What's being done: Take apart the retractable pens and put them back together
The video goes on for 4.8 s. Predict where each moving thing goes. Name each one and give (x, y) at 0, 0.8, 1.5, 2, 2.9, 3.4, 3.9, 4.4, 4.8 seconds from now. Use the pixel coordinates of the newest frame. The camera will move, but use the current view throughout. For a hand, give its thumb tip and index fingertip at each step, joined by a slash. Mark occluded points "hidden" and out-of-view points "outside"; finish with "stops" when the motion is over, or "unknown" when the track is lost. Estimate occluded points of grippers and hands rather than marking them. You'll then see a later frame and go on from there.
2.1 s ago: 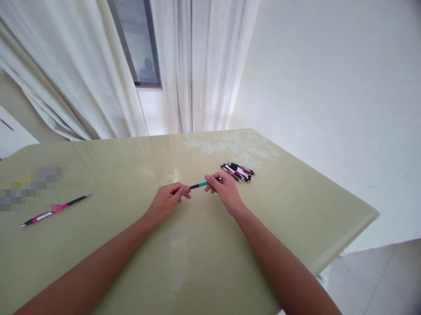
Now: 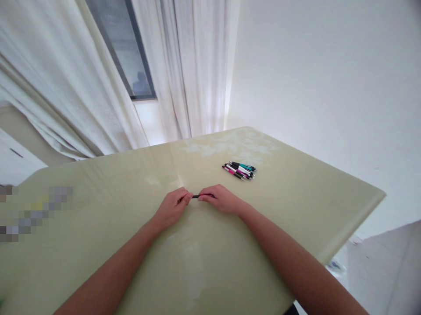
pink retractable pen (barrel): (203, 196) (205, 195) (205, 197) (205, 198) (207, 194) stops
black pen grip section with tip: (195, 196) (195, 195) (195, 198) (194, 200) (194, 196) (185, 198) (181, 197) stops
left hand: (192, 193)/(188, 205) (193, 196)/(191, 201) (192, 194)/(188, 209) (192, 195)/(185, 211) (191, 193)/(189, 203) (187, 196)/(194, 197) stops

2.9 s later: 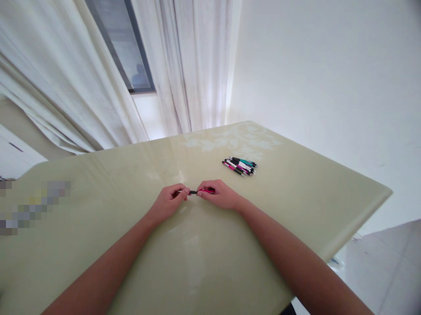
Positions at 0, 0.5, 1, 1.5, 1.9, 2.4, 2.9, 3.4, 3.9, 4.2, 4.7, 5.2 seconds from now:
black pen grip section with tip: (191, 192) (182, 195) (178, 193) (177, 192) (178, 192) (177, 192) (176, 191) (175, 190) (172, 189) (167, 186) (168, 187) (172, 192)
thin pen ink refill: hidden (196, 193) (196, 191) (196, 190) (196, 190) (196, 190) (195, 188) (194, 189) (194, 187) (194, 184) (196, 187) (187, 195)
left hand: (190, 189)/(188, 199) (186, 192)/(193, 193) (192, 193)/(192, 192) (190, 190)/(190, 190) (191, 192)/(192, 192) (189, 189)/(192, 190) (189, 188)/(190, 187) (188, 186)/(189, 190) (187, 186)/(187, 185) (179, 180)/(181, 180) (181, 181)/(183, 179) (181, 193)/(179, 194)
right hand: (199, 194)/(198, 197) (204, 195)/(202, 198) (204, 193)/(203, 196) (203, 192)/(203, 196) (202, 192)/(201, 194) (200, 192)/(199, 193) (199, 190)/(200, 191) (199, 192)/(199, 193) (200, 190)/(201, 193) (205, 187)/(206, 192) stops

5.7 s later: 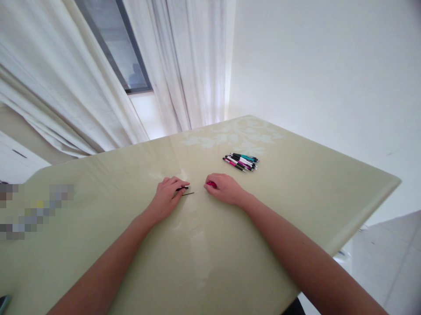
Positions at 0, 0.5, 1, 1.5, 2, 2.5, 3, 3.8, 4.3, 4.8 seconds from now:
pink retractable pen (barrel): (211, 184) (205, 181) (201, 183) stops
black pen grip section with tip: (182, 188) (185, 190) (189, 197) stops
thin pen ink refill: (187, 194) (187, 194) (187, 194) (187, 194) (187, 194) (182, 205) (169, 183) (168, 178) (172, 177) (172, 175)
left hand: (185, 188)/(190, 186) (188, 190)/(193, 190) (190, 190)/(198, 187) (190, 188)/(194, 187) (194, 194)/(196, 193) (198, 204)/(197, 205) (172, 169)/(174, 168) (168, 164)/(167, 168) (170, 167)/(167, 170) (173, 167)/(170, 172)
right hand: (207, 185)/(207, 187) (206, 183)/(200, 180) (201, 183)/(199, 183) (200, 183)/(200, 185) (199, 185)/(198, 185) (199, 187)/(198, 187) (201, 185)/(200, 185) (198, 187)/(197, 186) (200, 184)/(199, 183) (201, 180)/(200, 180)

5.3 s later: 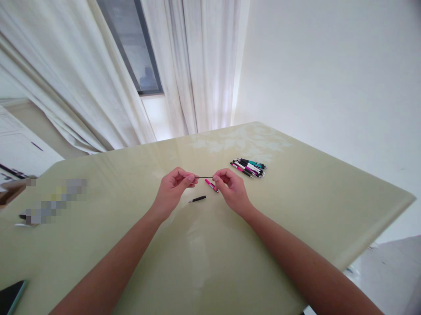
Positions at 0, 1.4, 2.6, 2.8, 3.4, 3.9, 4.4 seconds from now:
black pen grip section with tip: (198, 199) (194, 188) (198, 195) (192, 190) (189, 188) (177, 179) (173, 193)
thin pen ink refill: (203, 177) (205, 187) (208, 192) (199, 186) (196, 185) (183, 177) (180, 193)
left hand: (194, 175)/(192, 179) (198, 190)/(202, 187) (206, 194)/(213, 192) (199, 188)/(201, 183) (193, 187)/(198, 184) (180, 179)/(183, 178) (180, 206)/(178, 199)
right hand: (214, 177)/(215, 179) (207, 189)/(209, 193) (219, 171)/(211, 179) (209, 184)/(213, 181) (211, 182)/(209, 183) stops

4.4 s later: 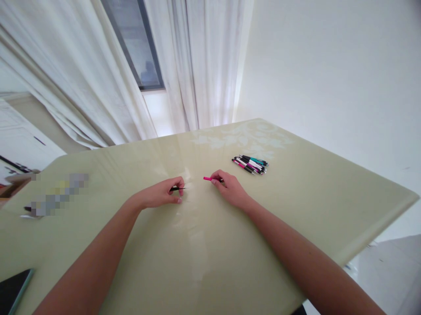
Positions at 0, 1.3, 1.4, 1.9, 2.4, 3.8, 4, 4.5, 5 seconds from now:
pink retractable pen (barrel): (212, 179) (204, 188) (204, 188) (207, 181) (206, 183) stops
black pen grip section with tip: (174, 188) (183, 184) (182, 184) (180, 182) (181, 184) (181, 179) (178, 178) (188, 182) (192, 184)
thin pen ink refill: (182, 188) (190, 186) (190, 186) (189, 180) (190, 187) (190, 182) (187, 180) hidden hidden
left hand: (181, 201)/(180, 194) (197, 189)/(190, 187) (197, 189)/(190, 186) (194, 181)/(187, 185) (194, 184)/(190, 187) (192, 179)/(188, 184) (190, 176)/(186, 182) (197, 184)/(198, 179) (199, 186)/(201, 184)
right hand: (213, 181)/(211, 181) (205, 190)/(202, 191) (205, 190)/(202, 191) (207, 183)/(205, 183) (206, 185)/(205, 184) stops

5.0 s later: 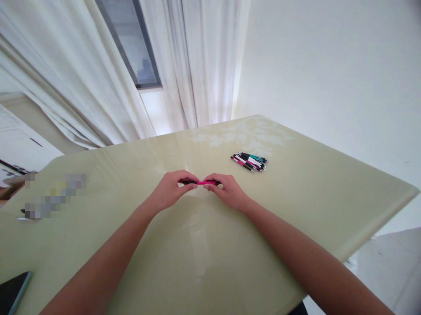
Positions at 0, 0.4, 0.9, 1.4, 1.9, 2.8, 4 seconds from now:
pink retractable pen (barrel): (206, 183) (206, 183) (206, 178) (205, 180) (204, 180) (208, 178) outside
black pen grip section with tip: (190, 182) (193, 181) (196, 176) (194, 176) (193, 178) (198, 179) outside
left hand: (198, 184)/(199, 182) (202, 185)/(202, 178) (191, 172)/(192, 172) (189, 175)/(190, 179) (189, 171)/(181, 191) (196, 182)/(195, 181) outside
right hand: (205, 185)/(203, 185) (208, 179)/(208, 192) (209, 176)/(209, 190) (208, 179)/(208, 190) (205, 181)/(208, 184) (213, 174)/(211, 185) outside

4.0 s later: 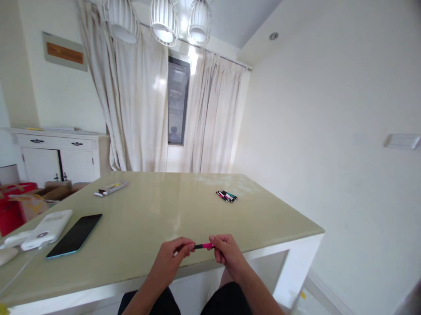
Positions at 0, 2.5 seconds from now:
pink retractable pen (barrel): (207, 246) (222, 198)

